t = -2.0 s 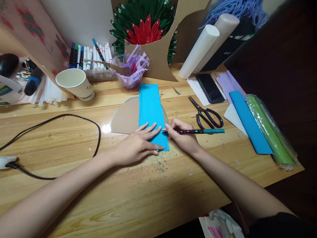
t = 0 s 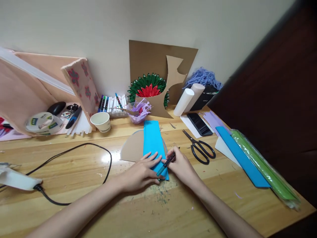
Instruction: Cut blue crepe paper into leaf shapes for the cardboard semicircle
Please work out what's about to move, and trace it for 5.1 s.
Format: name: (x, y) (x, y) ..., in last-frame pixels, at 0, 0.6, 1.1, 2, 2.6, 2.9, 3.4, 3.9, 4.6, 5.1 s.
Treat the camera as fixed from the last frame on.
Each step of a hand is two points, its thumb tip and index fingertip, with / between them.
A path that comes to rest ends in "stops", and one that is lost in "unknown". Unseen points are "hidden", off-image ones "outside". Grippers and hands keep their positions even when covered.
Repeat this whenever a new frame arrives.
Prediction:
folded blue crepe paper: (154, 145) (170, 145) (166, 145) (164, 148) stops
black and teal marker pen: (166, 163) (198, 168) (193, 169) (179, 161) (196, 174) (192, 166) (191, 169) (193, 170) (195, 170) (196, 165)
left hand: (161, 184)/(166, 180) (141, 141)/(141, 134) (163, 144)/(160, 137) (161, 153)/(166, 150) (166, 175)/(170, 155) stops
right hand: (164, 159)/(168, 156) (180, 154)/(191, 156) (177, 156)/(187, 157) (170, 153)/(178, 153) (173, 165)/(172, 162) (172, 167)/(173, 166) (172, 167)/(172, 166) (174, 169)/(176, 169) (177, 176)/(181, 177) (175, 169)/(177, 169)

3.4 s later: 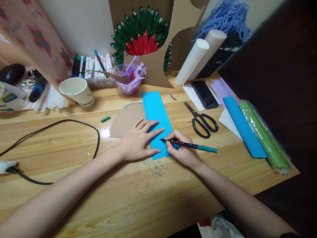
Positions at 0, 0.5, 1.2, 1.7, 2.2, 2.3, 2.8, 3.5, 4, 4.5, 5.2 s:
black and teal marker pen: (190, 145) (193, 146) (194, 147) (197, 141) (189, 147) (189, 147) (189, 150) (188, 153) (189, 153) (192, 152) (218, 132)
right hand: (168, 143)/(168, 142) (170, 145)/(172, 146) (173, 152)/(178, 154) (172, 145)/(174, 146) (167, 144)/(166, 142) (167, 143)/(167, 142) (166, 146)/(165, 145) (165, 150)/(166, 150) (166, 154)/(168, 155) (169, 157)/(173, 159) (191, 118)/(196, 125)

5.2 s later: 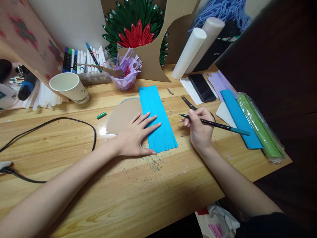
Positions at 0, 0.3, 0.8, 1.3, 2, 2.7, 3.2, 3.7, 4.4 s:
black and teal marker pen: (214, 124) (198, 130) (186, 134) (188, 132) (187, 130) (160, 64) (168, 39) (172, 32) (156, 71)
curved cardboard offcut: (158, 49) (158, 49) (158, 49) (158, 49) (158, 49) (155, 36) outside outside (153, 32)
green and red fan decoration: (135, 28) (135, 28) (135, 28) (135, 28) (135, 28) (135, 28) (133, 49) (132, 41) (130, 23)
right hand: (187, 112)/(193, 119) (172, 123)/(178, 126) (161, 130)/(169, 136) (165, 133)/(175, 139) (163, 129)/(168, 135) (156, 58)/(160, 56) (168, 27)/(173, 23) (171, 17)/(178, 18) (154, 65)/(157, 63)

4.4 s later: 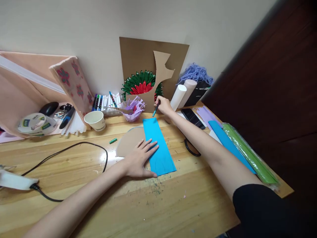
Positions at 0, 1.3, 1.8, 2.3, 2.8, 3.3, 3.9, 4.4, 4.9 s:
folded blue crepe paper: (158, 145) (164, 136) (172, 132) (204, 138) (166, 136) (162, 135) (210, 141) (197, 140) (173, 135)
black and teal marker pen: (157, 108) (194, 166) (186, 161) (183, 162) (180, 163) (179, 163) (205, 160) (201, 159) (199, 152)
left hand: (158, 179)/(161, 146) (158, 151)/(157, 150) (155, 149)/(151, 152) (155, 156)/(159, 151) (153, 150)/(151, 148) (152, 149)/(150, 149) (149, 163)/(158, 156) (149, 151)/(152, 151) (154, 141)/(152, 147)
right hand: (156, 105)/(157, 104) (168, 147)/(179, 146) (167, 146)/(179, 146) unknown

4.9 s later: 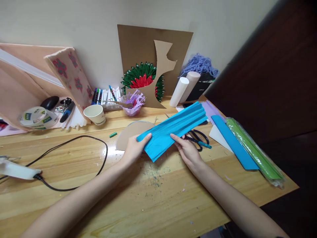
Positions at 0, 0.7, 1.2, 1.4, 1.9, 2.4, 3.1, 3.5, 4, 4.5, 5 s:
folded blue crepe paper: (172, 129) (154, 125) (152, 98) (148, 94) (156, 108) (156, 109) (135, 93) (137, 94) (135, 93) (139, 93) (143, 93)
black and teal marker pen: (197, 141) (182, 142) (174, 137) stops
black scissors: (199, 138) (199, 138) (191, 135) (191, 131) (196, 130) (194, 131) (177, 152) stops
left hand: (153, 135)/(152, 141) (157, 140)/(155, 139) (163, 113)/(159, 112) (160, 108)/(155, 106) (168, 119)/(164, 118) (174, 126)/(169, 124) (162, 113)/(155, 114) (164, 114)/(156, 115) (163, 115)/(155, 117) (163, 114)/(155, 112) (162, 114)/(154, 109)
right hand: (173, 135)/(182, 136) (175, 135)/(173, 136) (190, 136)/(193, 133) (190, 134)/(191, 133) (177, 131)/(183, 133) (177, 132)/(184, 133) (181, 145)/(160, 154) (182, 144)/(161, 153) (183, 145)/(164, 155) (182, 150)/(166, 156) (182, 151)/(166, 155)

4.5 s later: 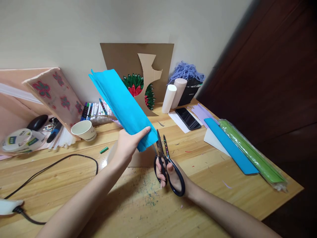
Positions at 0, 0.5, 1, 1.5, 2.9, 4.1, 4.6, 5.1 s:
folded blue crepe paper: (124, 108) (128, 107) (131, 107) (136, 110) (141, 114) (151, 114) (149, 115) (153, 118)
left hand: (150, 127)/(143, 124) (148, 127)/(142, 121) (150, 130)/(144, 123) (150, 133)/(143, 124) (149, 138)/(143, 130) (149, 137)/(144, 132) (147, 137)/(142, 134) (148, 139)/(143, 136)
right hand: (171, 165)/(158, 170) (170, 167)/(158, 170) (167, 166)/(159, 170) (171, 168)/(158, 172) (169, 166)/(159, 172) (170, 163)/(158, 173) (163, 167)/(158, 168) (170, 164)/(157, 174)

